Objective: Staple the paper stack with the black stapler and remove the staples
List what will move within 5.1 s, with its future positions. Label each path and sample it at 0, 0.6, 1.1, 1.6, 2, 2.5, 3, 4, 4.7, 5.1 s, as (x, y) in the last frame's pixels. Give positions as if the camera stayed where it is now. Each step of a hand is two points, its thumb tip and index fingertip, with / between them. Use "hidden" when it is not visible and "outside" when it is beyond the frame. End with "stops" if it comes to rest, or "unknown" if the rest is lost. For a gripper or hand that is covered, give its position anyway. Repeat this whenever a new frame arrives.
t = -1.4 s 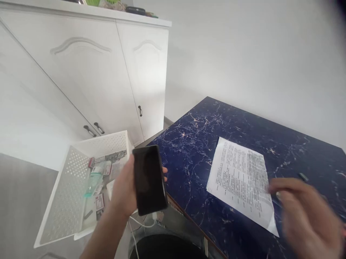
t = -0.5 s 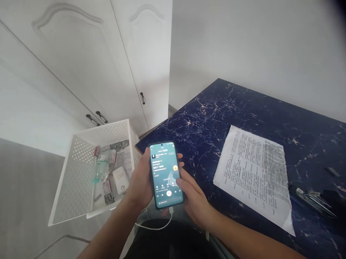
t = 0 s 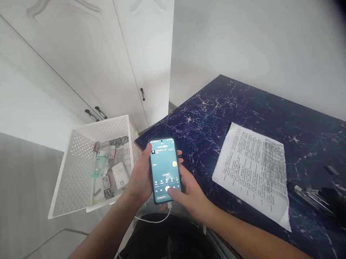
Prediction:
left hand: (152, 144)/(172, 144) (152, 143)/(171, 144) (153, 145)/(171, 145) (156, 147)/(173, 146) (164, 153)/(173, 148) (151, 145)/(172, 146) stops
right hand: (165, 189)/(163, 164) (162, 200)/(162, 162) (167, 188)/(162, 162) (167, 182)/(163, 166) (168, 182)/(163, 165) (165, 198)/(162, 170) (165, 207)/(161, 169) (167, 188)/(163, 168) (168, 183)/(163, 168) (168, 184)/(163, 169)

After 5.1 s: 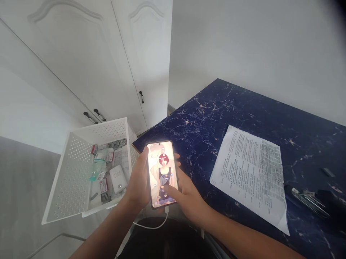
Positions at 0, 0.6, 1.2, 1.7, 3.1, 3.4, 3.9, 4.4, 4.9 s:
left hand: (150, 149)/(170, 150) (145, 146)/(169, 147) (152, 149)/(170, 150) (147, 147)/(171, 150) (150, 147)/(172, 149) (148, 146)/(171, 149) (152, 149)/(171, 151) (154, 152)/(172, 155) (145, 143)/(170, 149)

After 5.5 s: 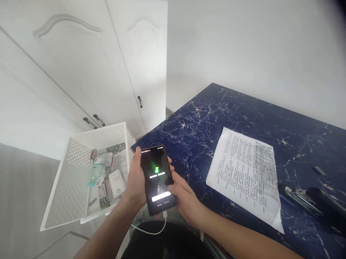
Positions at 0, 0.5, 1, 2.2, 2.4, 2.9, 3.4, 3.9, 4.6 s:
black smartphone: (158, 180) (158, 180) (159, 179) (159, 179) (160, 179) (155, 181) (156, 182) (156, 181) (146, 184)
white charging cable: (150, 234) (151, 233) (154, 230) (153, 239) (154, 237) (150, 245) (152, 245) (153, 244) outside
left hand: (142, 148)/(166, 155) (143, 147)/(166, 154) (144, 147)/(165, 152) (153, 147)/(160, 151) (144, 145)/(161, 148) (144, 148)/(156, 153) (161, 156)/(157, 152) (146, 146)/(155, 149) (138, 144)/(148, 153)
right hand: (166, 187)/(158, 169) (166, 187)/(157, 167) (167, 186)/(158, 165) (165, 189)/(158, 164) (169, 183)/(160, 164) (167, 188)/(156, 165) (163, 194)/(156, 166) (169, 184)/(161, 165) (167, 187)/(157, 183)

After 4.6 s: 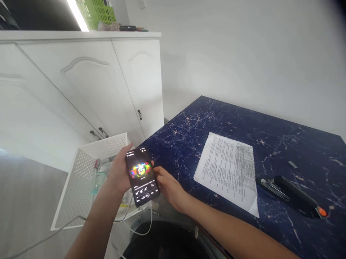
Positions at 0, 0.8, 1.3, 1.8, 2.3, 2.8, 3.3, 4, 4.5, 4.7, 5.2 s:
printed paper stack: (228, 169) (228, 169) (228, 169) (228, 169) (228, 169) (228, 169) (231, 168) (232, 169) (240, 179) (247, 179) (297, 213)
black stapler with orange button: (292, 194) (292, 194) (292, 194) (292, 194) (287, 187) (291, 189) (295, 194) (296, 182) (252, 174) (249, 174) (209, 148)

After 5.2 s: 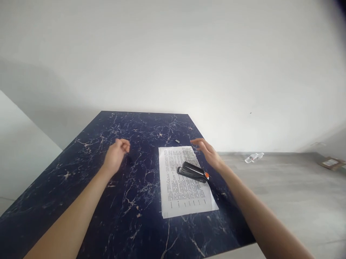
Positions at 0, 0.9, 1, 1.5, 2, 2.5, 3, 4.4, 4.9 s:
printed paper stack: (184, 180) (112, 184) (109, 184) (131, 181) (161, 185) (151, 185) stops
black stapler with orange button: (193, 172) (193, 172) (193, 172) (193, 172) (193, 172) (163, 166) (151, 164) (145, 167) (149, 165)
left hand: (117, 139)/(125, 146) outside outside (30, 148)/(40, 163) (149, 163)/(153, 158) (139, 168)/(144, 159) (136, 179)/(136, 158) (127, 153)/(135, 151) (112, 153)/(114, 151)
right hand: (195, 146)/(189, 143) (98, 158)/(104, 143) (93, 159)/(98, 144) (125, 165)/(116, 163) (157, 159)/(154, 160) (165, 171)/(163, 165) (153, 166)/(149, 154) (150, 176)/(138, 176) (151, 169)/(152, 165)

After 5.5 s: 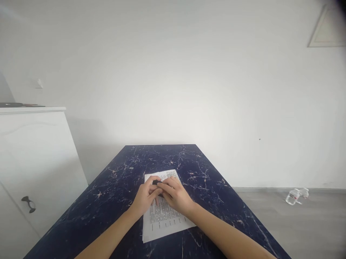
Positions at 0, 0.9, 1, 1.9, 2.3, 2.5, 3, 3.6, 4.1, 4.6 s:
strip of metal staples: hidden hidden hidden hidden (143, 172) (146, 177) (143, 180) (140, 185) stops
left hand: (162, 187)/(161, 181) (132, 176)/(133, 168) (133, 176)/(134, 171) (130, 176)/(134, 175) (141, 176)/(143, 175) (145, 180)/(148, 179) (149, 188)/(152, 190) (148, 184)/(150, 184) (150, 190)/(151, 188) (150, 190)/(151, 188)
right hand: (162, 189)/(156, 185) (193, 171)/(193, 172) (193, 171)/(191, 170) (188, 169)/(185, 167) (161, 196)/(161, 189) (161, 192)/(160, 186) (164, 191)/(161, 185) stops

